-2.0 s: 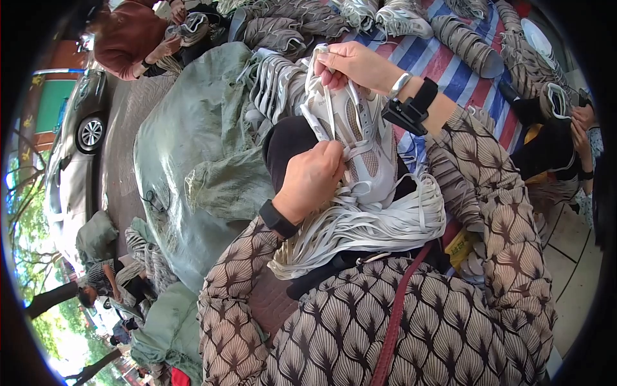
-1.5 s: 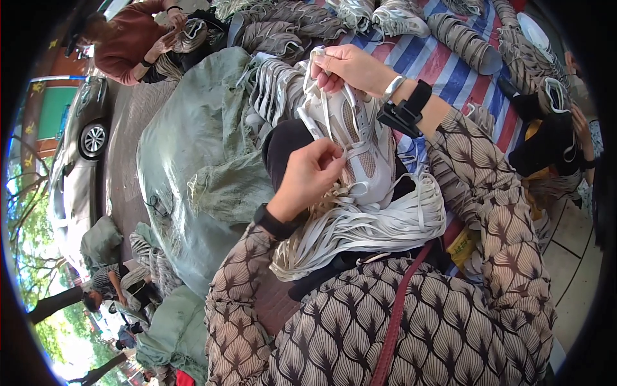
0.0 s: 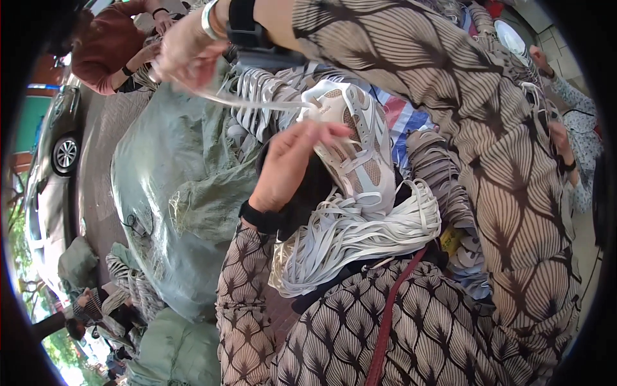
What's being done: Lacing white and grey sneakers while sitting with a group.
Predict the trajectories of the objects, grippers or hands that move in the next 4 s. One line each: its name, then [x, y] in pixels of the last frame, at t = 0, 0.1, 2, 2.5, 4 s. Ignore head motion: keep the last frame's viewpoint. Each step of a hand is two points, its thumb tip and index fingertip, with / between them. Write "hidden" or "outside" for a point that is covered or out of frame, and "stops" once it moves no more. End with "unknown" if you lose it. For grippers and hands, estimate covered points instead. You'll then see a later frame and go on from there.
white and grey sneaker upper: [355, 147] [355, 147] [355, 147] [355, 147] [338, 152]
white shoelace: [275, 105] [239, 128] [350, 150] [340, 157] [342, 156]
left hand: [312, 131]/[325, 145] [287, 124]/[303, 137] [141, 253]/[143, 248] [300, 163]/[302, 163] [324, 166]/[318, 165]
right hand: [133, 57]/[143, 67] [174, 102]/[191, 108] unknown

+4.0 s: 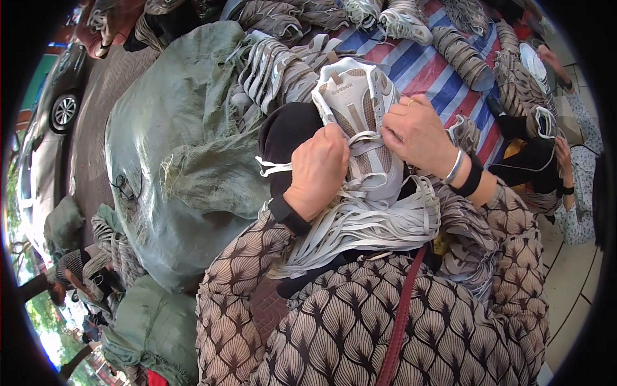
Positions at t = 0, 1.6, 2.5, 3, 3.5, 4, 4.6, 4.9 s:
white and grey sneaker upper: [362, 133] [354, 126] [374, 132] [375, 125] [374, 130] [371, 126] [379, 139] [382, 132]
white shoelace: [362, 139] [339, 143] [343, 86] [356, 74] [362, 82] [352, 86] [355, 71] [348, 79]
left hand: [342, 145]/[335, 143] outside [352, 146]/[343, 142] [353, 144]/[351, 140] [350, 172]/[348, 163] [337, 144]/[339, 135] [375, 128]/[369, 120] [368, 143]/[362, 134]
right hand: [387, 130]/[392, 127] outside outside outside [352, 15]/[338, 34] outside outside outside

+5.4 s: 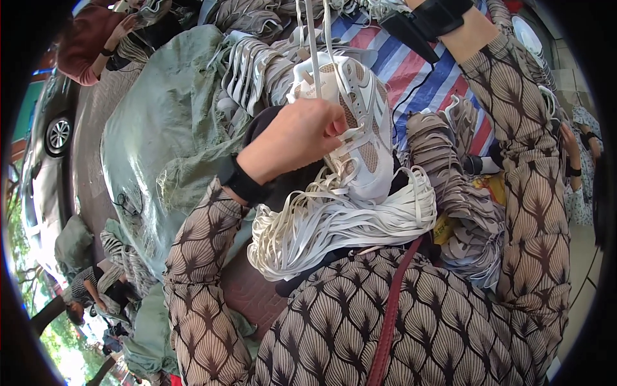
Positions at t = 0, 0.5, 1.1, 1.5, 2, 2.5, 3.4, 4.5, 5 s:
white and grey sneaker upper: [357, 127] [364, 128] [361, 133] [363, 131] [350, 125] [345, 125] [339, 134] [338, 126] [338, 126]
white shoelace: [317, 81] [317, 91] [322, 80] [324, 79] [324, 100] [305, 78] [311, 118] [340, 127] [333, 134]
left hand: [334, 138]/[335, 131] [347, 144]/[340, 139] [333, 137]/[343, 131] [336, 149]/[340, 141] [350, 182]/[362, 161] [317, 81]/[316, 75] [261, 91]/[245, 109] [126, 243]/[130, 241] [310, 144]/[311, 133]
right hand: outside outside outside outside outside outside [349, 120]/[355, 115] unknown

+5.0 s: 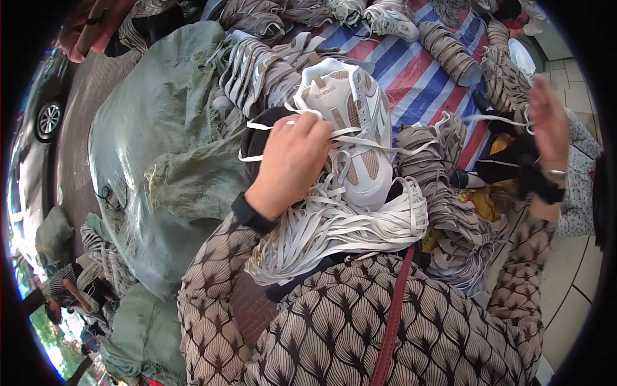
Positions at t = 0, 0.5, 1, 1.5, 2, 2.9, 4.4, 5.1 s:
white and grey sneaker upper: [353, 133] [353, 133] [354, 132] [346, 134] [354, 135] [361, 135] [343, 132] [365, 130]
white shoelace: [349, 139] [352, 137] [351, 138] [336, 140] [349, 146] [359, 147] [319, 143] [338, 86]
left hand: [327, 145]/[329, 134] [303, 130]/[306, 133] [263, 122]/[273, 113] [267, 127]/[275, 111] [319, 151]/[322, 148] [330, 144]/[326, 138] unknown
right hand: [546, 84]/[535, 70] [402, 125]/[401, 138] [383, 122]/[396, 126] [363, 133]/[363, 123] [375, 123]/[374, 118] [386, 135]/[392, 125] outside/[294, 17] outside

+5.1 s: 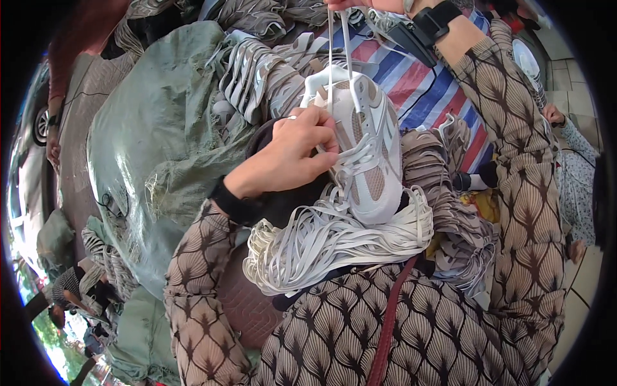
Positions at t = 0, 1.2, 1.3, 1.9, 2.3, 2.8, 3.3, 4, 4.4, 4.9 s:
white shoelace: [331, 98] [354, 130] [361, 126] [357, 136] [355, 137] [355, 136] [352, 137] [347, 142] stops
left hand: [333, 160]/[328, 153] [161, 63]/[182, 46] [147, 83]/[163, 59] [148, 223]/[150, 220] [174, 164]/[181, 158] [305, 143]/[304, 138] [314, 156]/[308, 156] [315, 156]/[308, 158] [324, 156]/[313, 162] [311, 156]/[317, 137]
right hand: outside [488, 15]/[491, 23] [512, 19]/[515, 25] [563, 96]/[557, 88] [430, 106]/[419, 111] [401, 122]/[398, 121] [388, 123]/[394, 117] [379, 125]/[386, 124] [381, 125]/[387, 122] [382, 124]/[367, 111]

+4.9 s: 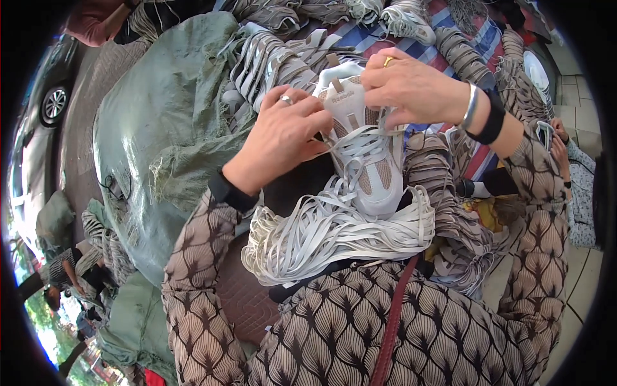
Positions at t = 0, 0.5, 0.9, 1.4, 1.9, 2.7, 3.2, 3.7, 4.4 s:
white shoelace: [359, 137] [370, 135] [351, 135] [339, 132] [344, 96] [341, 102] [338, 102] [336, 104] [345, 103]
left hand: [319, 148]/[327, 129] [332, 134]/[327, 134] [314, 22]/[312, 21] outside [347, 145]/[342, 134] [321, 149]/[320, 141] [323, 138]/[319, 134] [321, 144]/[311, 136] [320, 148]/[317, 135]
right hand: [390, 121]/[377, 107] [348, 60]/[350, 64] [307, 26]/[307, 38] [313, 29]/[313, 58] outside outside outside outside/[344, 6] outside

